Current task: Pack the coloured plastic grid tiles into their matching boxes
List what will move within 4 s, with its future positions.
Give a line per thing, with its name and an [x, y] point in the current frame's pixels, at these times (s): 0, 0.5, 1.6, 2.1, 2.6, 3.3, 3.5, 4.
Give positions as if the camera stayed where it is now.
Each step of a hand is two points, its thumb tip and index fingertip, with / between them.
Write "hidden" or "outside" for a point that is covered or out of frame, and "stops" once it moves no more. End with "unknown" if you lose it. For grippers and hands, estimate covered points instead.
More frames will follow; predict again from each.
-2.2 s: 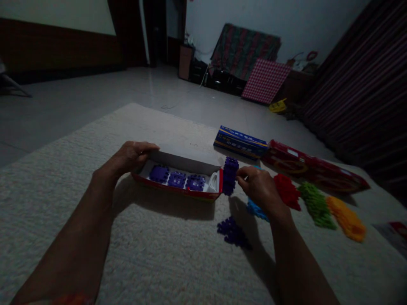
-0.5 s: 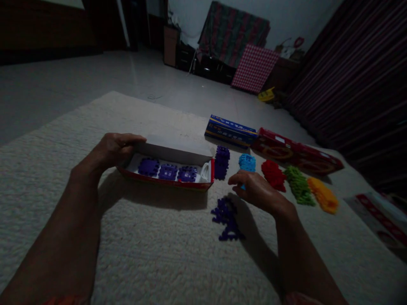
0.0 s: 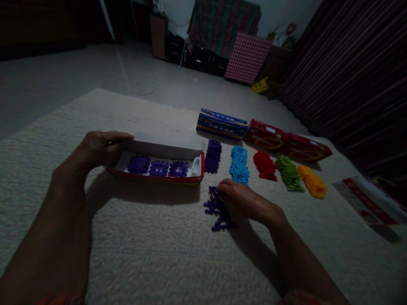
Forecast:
purple plastic grid tile: [216, 197] [212, 192] [151, 155] [135, 161] [137, 164] stops
solid purple square tile: hidden hidden hidden hidden [211, 163] [211, 163] [211, 163] [211, 175]
right hand: [228, 196]/[218, 198] [219, 194]/[216, 187] [156, 163]/[153, 156] [135, 166]/[137, 160] [216, 145]/[217, 147] [213, 171]/[213, 159] [215, 172]/[214, 161] [219, 173]/[218, 172]

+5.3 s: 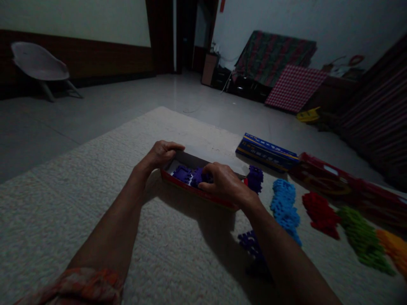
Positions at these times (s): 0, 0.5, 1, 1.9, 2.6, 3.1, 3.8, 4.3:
purple square tile with holes: hidden hidden [254, 190] [253, 189] [249, 201] [269, 189] [219, 188] [217, 187]
right hand: [201, 185]/[202, 177] [205, 181]/[208, 176] [269, 190]/[265, 186] [261, 192]/[257, 188] [252, 211]/[253, 203] [264, 195]/[268, 187] [229, 192]/[228, 182] [230, 187]/[222, 193]

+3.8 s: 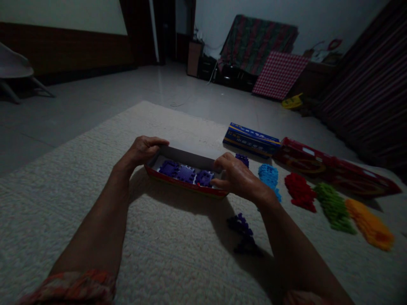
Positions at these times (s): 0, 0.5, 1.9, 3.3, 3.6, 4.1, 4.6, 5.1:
solid purple square tile: hidden hidden hidden [237, 176] [236, 186] [236, 187] [244, 177] [178, 162]
right hand: [215, 180]/[214, 171] [216, 176]/[209, 183] [230, 169]/[223, 173] [245, 176]/[240, 173] [243, 184]/[240, 182] [237, 195]/[238, 188] [243, 186]/[245, 180] [179, 171]/[181, 163]

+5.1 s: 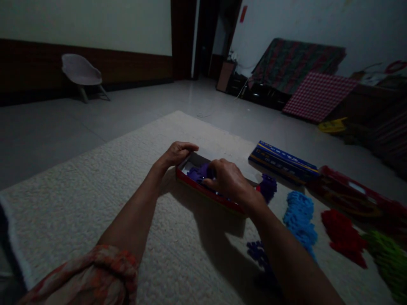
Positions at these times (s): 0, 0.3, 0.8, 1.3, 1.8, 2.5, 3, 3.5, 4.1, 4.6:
solid purple square tile: [205, 171] [197, 170] [195, 173] stops
purple square tile with holes: hidden hidden hidden [267, 195] [265, 192] [261, 204] [279, 193] [212, 177] [209, 181] [211, 183]
right hand: [206, 180]/[208, 172] [197, 178]/[200, 172] [210, 171]/[211, 167] [281, 195]/[275, 189] [269, 198]/[267, 189] [266, 206]/[265, 199] [276, 201]/[279, 191] [216, 186]/[215, 177] [214, 187]/[214, 179] [286, 181]/[280, 180]

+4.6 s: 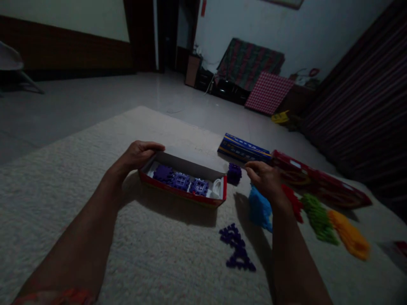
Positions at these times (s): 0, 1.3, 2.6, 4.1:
purple square tile with holes: [234, 176] [230, 190] [200, 187] [200, 187]
purple plastic grid tile: hidden [235, 172] hidden [237, 163]
right hand: [248, 168]/[243, 168] [232, 199]/[233, 193] [220, 180]/[219, 176] [240, 168]/[238, 162]

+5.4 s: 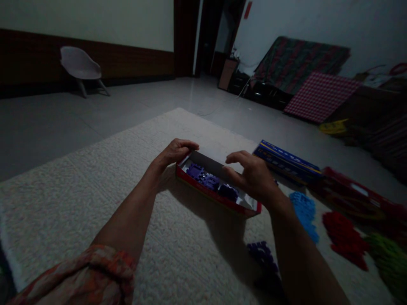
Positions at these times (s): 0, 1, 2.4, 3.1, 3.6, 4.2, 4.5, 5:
purple square tile with holes: hidden [268, 185] [210, 182] stops
solid purple square tile: hidden hidden [270, 184] [269, 183] [270, 183] [230, 188] [227, 191] [227, 191]
right hand: [226, 166]/[224, 164] [273, 190]/[269, 182] [218, 184]/[221, 178] [272, 192]/[267, 180] [276, 188]/[271, 181] [238, 198]/[233, 188] [240, 197]/[235, 186] [283, 185]/[279, 177]

